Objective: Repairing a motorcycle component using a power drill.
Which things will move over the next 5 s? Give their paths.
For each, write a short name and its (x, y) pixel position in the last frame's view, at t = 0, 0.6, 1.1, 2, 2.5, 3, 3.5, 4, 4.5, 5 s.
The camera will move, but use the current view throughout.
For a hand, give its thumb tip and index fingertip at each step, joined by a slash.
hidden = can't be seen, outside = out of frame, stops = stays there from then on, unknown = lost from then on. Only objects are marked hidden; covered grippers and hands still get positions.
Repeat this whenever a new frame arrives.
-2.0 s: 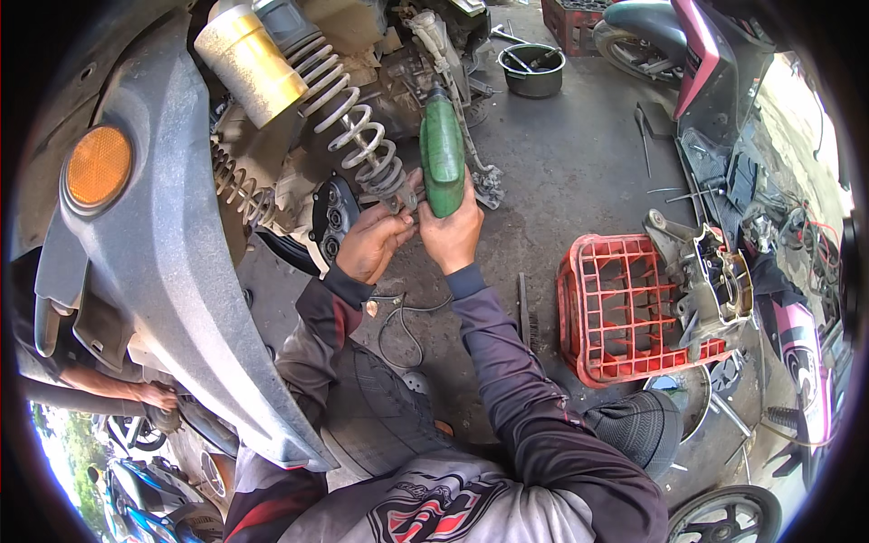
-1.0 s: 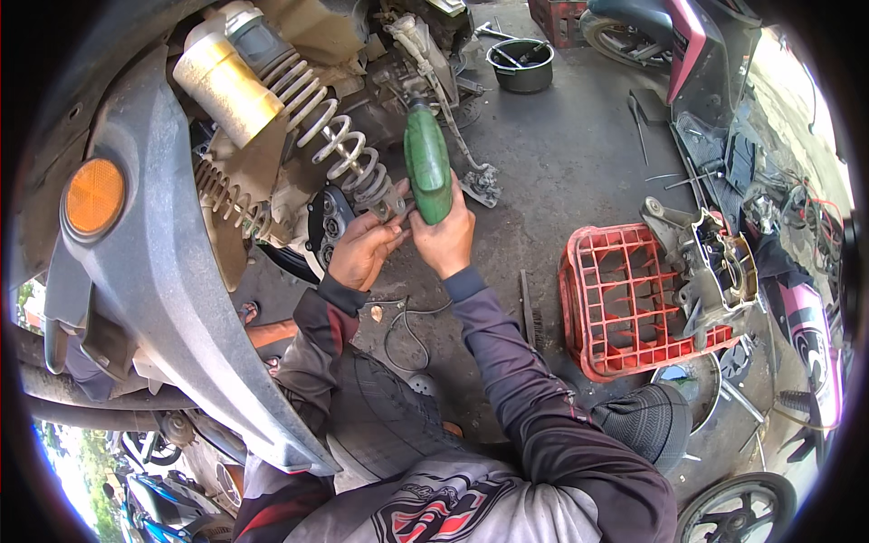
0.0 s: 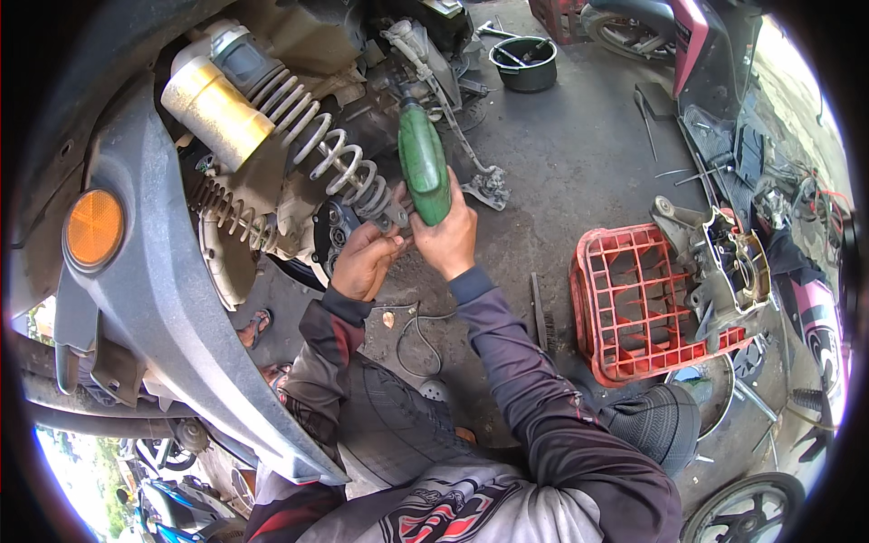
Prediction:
green corded power drill: (422, 162) (426, 159) (422, 161) (416, 148) (410, 145) (413, 131) (406, 132) (398, 134) (399, 139) (423, 134)
left hand: (398, 237)/(406, 210) (402, 239)/(409, 199) (401, 248)/(404, 193) (394, 239)/(401, 203) (392, 238)/(401, 200) (365, 190)/(391, 172) (372, 189)/(395, 171) (371, 193)/(393, 173) (379, 201)/(388, 180) (398, 189)/(410, 160)
right hand: (417, 210)/(448, 164) (423, 209)/(445, 162) (417, 214)/(443, 166) (412, 199)/(443, 147) (397, 190)/(441, 144) (403, 179)/(446, 130) (393, 188)/(441, 135) (389, 198)/(437, 138) (388, 203)/(437, 146) (424, 177)/(434, 151)

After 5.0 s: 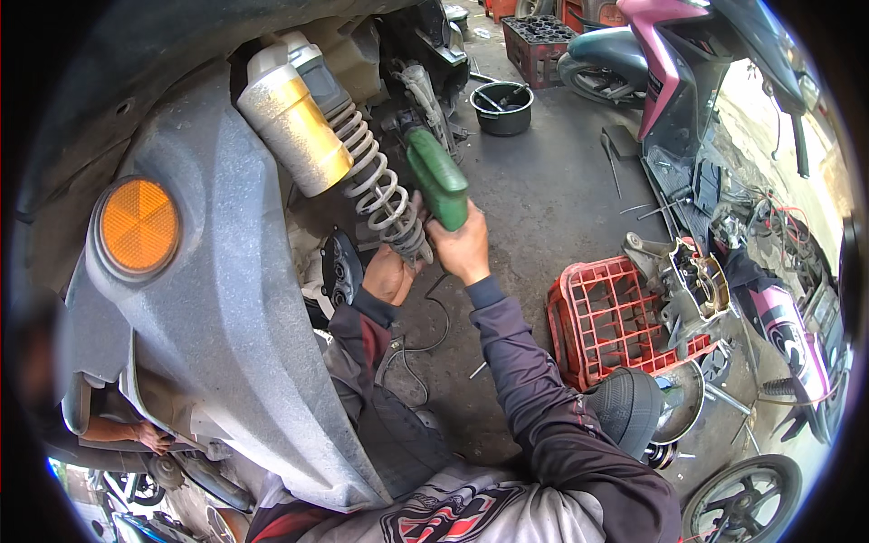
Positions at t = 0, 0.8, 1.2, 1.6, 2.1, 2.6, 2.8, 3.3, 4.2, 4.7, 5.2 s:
green corded power drill: (436, 176) (458, 180) (457, 183) (460, 203) (448, 205) (439, 191) (438, 180) (413, 162) (430, 106) (414, 75) (425, 92)
left hand: (412, 227)/(420, 200) (423, 227)/(441, 208) (420, 225)/(438, 205) (424, 233)/(432, 216) (404, 234)/(416, 219) (400, 232)/(412, 209) (397, 221)/(415, 201) (369, 209)/(393, 198) (369, 207)/(393, 188) (398, 227)/(412, 226) (420, 245)/(428, 239)
right hand: (435, 217)/(444, 193) (455, 220)/(457, 213) (456, 227)/(458, 217) (455, 247)/(457, 231) (446, 252)/(449, 224) (440, 239)/(451, 199) (441, 225)/(449, 188) (417, 210)/(449, 162) (422, 142)/(438, 143) (414, 103)/(426, 115) (420, 121)/(437, 125)

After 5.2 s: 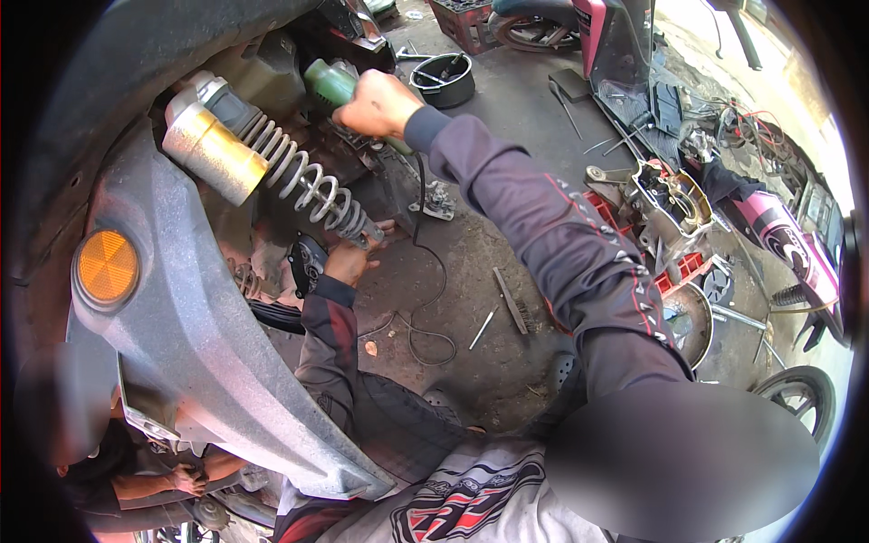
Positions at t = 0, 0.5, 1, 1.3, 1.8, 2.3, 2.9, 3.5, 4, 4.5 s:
green corded power drill: (337, 87) (347, 102) (376, 209) (339, 207) (314, 181) (299, 175) (310, 184) (319, 187) (321, 187) (318, 180)
left hand: (375, 232)/(384, 225) (358, 233)/(367, 225) (320, 225)/(344, 222) (300, 230)/(319, 222) (312, 230)/(301, 213) (303, 230)/(279, 210) (305, 226)/(285, 207) (327, 238)/(304, 211) (332, 234)/(306, 210) (335, 228)/(317, 206)
right hand: (338, 115)/(357, 113) (359, 140)/(364, 134) (382, 261)/(400, 206) (353, 259)/(368, 199) (316, 239)/(341, 183) (289, 227)/(330, 175) (310, 234)/(339, 183) (329, 240)/(353, 183) stops

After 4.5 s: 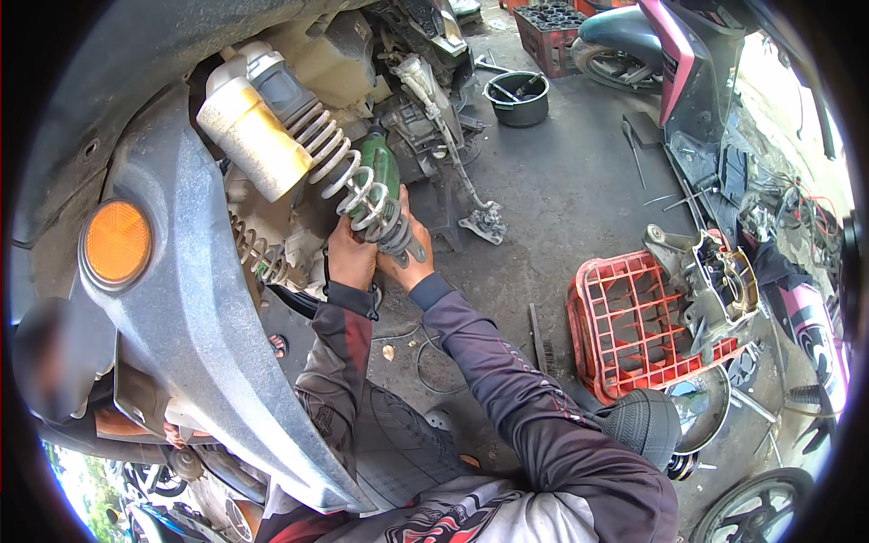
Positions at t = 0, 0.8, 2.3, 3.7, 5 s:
green corded power drill: (376, 176) (371, 166) (367, 175) (355, 184) (368, 191)
left hand: (383, 231)/(370, 203) (373, 218)/(362, 194) (369, 225)/(354, 196) (352, 231)/(342, 199) (375, 245)/(360, 210)
right hand: (372, 238)/(412, 183) (363, 228)/(402, 179) (360, 234)/(399, 184) (346, 238)/(365, 217) (368, 248)/(395, 202)

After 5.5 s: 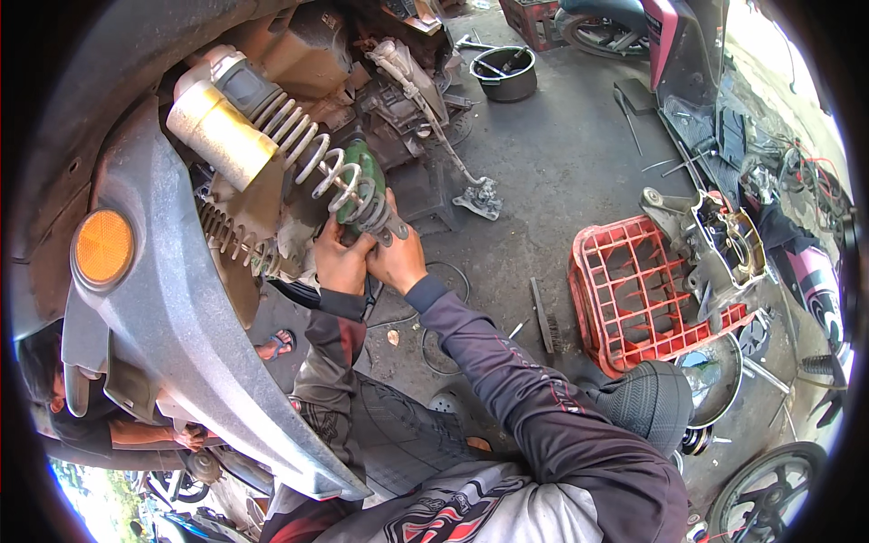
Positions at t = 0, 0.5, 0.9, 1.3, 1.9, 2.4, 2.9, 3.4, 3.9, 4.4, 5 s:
green corded power drill: (358, 183) (361, 169) (358, 165) (356, 164) (363, 181) (352, 179) (355, 188) (358, 178) (364, 180) (360, 183) (359, 163)
left hand: (374, 230)/(357, 202) (370, 220)/(357, 192) (366, 217)/(350, 188) (367, 216)/(350, 187) (374, 224)/(363, 204) (354, 221)/(347, 197) (360, 224)/(352, 203) (368, 215)/(355, 199) (375, 225)/(366, 205) (362, 224)/(359, 208) (361, 201)/(353, 182)
right hand: (363, 240)/(394, 185) (363, 228)/(397, 174) (358, 225)/(392, 169) (360, 223)/(393, 165) (374, 242)/(402, 186) (357, 240)/(383, 184) (361, 247)/(370, 221) (370, 236)/(393, 177) (373, 242)/(401, 185) (369, 244)/(396, 188) (366, 219)/(393, 163)

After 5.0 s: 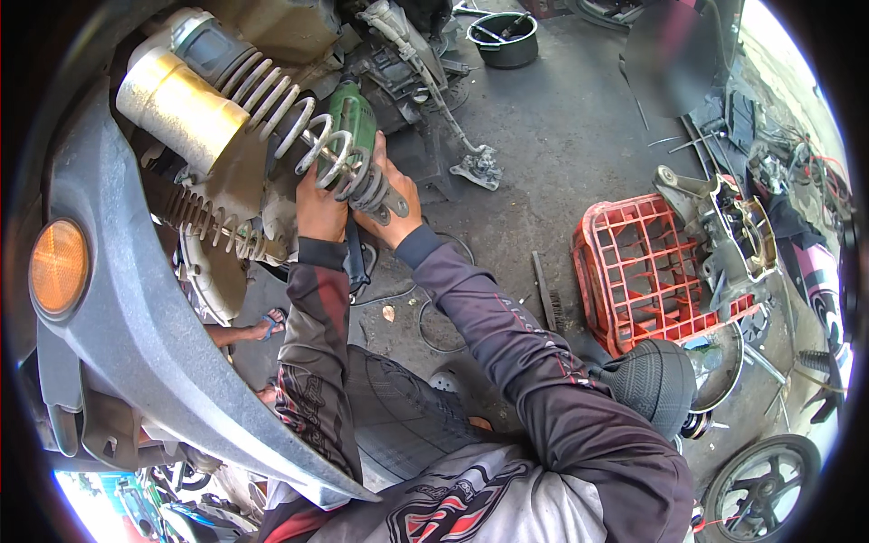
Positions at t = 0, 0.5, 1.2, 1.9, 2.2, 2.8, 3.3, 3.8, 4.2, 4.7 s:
green corded power drill: (349, 133) (350, 153) (347, 142) (357, 128) (376, 123) (372, 139) (368, 126) (372, 126) (375, 125) (363, 134)
left hand: (353, 174)/(343, 154) (361, 193)/(353, 173) (352, 180)/(341, 161) (345, 214)/(351, 207) (405, 291)/(395, 281) (424, 293)/(406, 285) (426, 295)/(409, 289) (433, 302)/(412, 294) stops
right hand: (358, 193)/(387, 132) (365, 214)/(392, 155) (354, 202)/(386, 145) (361, 173)/(393, 127) (384, 163)/(400, 121) (370, 184)/(396, 136) (368, 168)/(391, 123) (374, 166)/(395, 123) (383, 166)/(400, 120) (374, 174)/(387, 128)

